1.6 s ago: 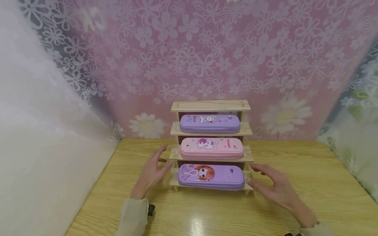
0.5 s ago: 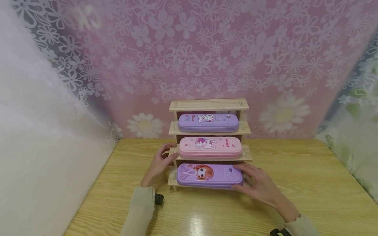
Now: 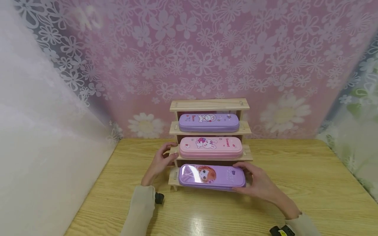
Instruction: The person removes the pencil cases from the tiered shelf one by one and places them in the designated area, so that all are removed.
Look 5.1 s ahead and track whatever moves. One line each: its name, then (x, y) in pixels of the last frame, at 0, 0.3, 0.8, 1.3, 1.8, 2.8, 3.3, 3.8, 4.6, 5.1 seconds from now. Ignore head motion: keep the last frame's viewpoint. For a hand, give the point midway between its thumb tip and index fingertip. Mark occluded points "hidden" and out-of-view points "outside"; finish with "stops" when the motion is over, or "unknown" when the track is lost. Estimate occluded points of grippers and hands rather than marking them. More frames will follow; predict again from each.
purple pencil case with cartoon girl: (212, 177) (217, 179) (226, 181) (240, 181) (256, 182) (281, 183) (290, 179) (290, 163) (281, 158) (275, 158)
right hand: (236, 177) (238, 179) (247, 180) (261, 180) (278, 181) (305, 183) (316, 183) (313, 173) (300, 165) (288, 166)

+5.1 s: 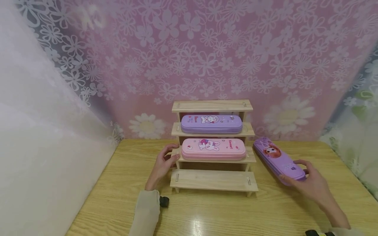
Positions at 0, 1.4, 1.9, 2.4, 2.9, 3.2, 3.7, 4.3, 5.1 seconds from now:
right hand: (291, 169) (285, 176) (288, 173) (280, 163) (267, 157) (261, 154) (251, 152) (242, 149) (240, 153)

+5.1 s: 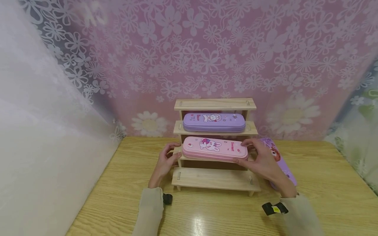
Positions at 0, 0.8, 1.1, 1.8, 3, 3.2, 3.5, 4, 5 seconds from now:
pink pencil case with bunny: (215, 149) (219, 151) (222, 153) (227, 156) (241, 156) (244, 157) (251, 158) (262, 159) (287, 163)
right hand: (242, 152) (243, 155) (247, 158) (249, 162) (264, 164) (268, 165) (274, 166) (286, 168) (314, 175)

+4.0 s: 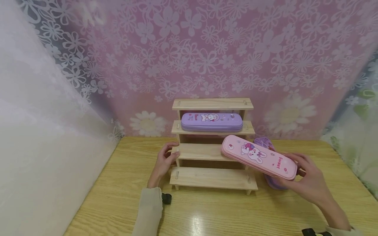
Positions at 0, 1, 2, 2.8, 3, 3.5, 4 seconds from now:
pink pencil case with bunny: (259, 158) (284, 162) (305, 161) (311, 162) (309, 163) (306, 163) (299, 161)
right hand: (283, 167) (310, 173) (328, 176) (329, 175) (327, 174) (321, 173) (312, 174)

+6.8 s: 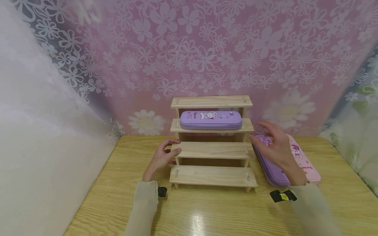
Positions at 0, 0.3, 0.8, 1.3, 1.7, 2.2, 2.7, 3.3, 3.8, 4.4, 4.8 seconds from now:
lavender pencil case with bunny: (211, 119) (211, 119) (211, 119) (211, 120) (211, 121) (212, 123) (212, 125) (212, 127) (220, 131) (235, 132) (246, 131)
right hand: (257, 131) (249, 128) (239, 123) (237, 122) (236, 125) (237, 130) (233, 132) (233, 137) (240, 143) (254, 145) (263, 144)

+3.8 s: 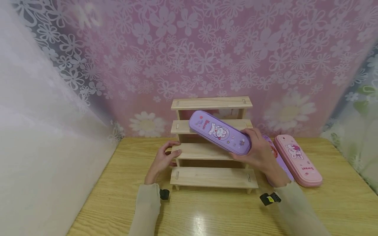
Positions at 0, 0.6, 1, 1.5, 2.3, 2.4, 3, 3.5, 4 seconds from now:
lavender pencil case with bunny: (220, 132) (235, 133) (247, 132) (263, 133) (294, 138) (300, 139) (317, 147) (325, 153) (332, 156)
right hand: (240, 144) (254, 146) (263, 145) (280, 148) (309, 154) (314, 155) (330, 162) (340, 166) (344, 166)

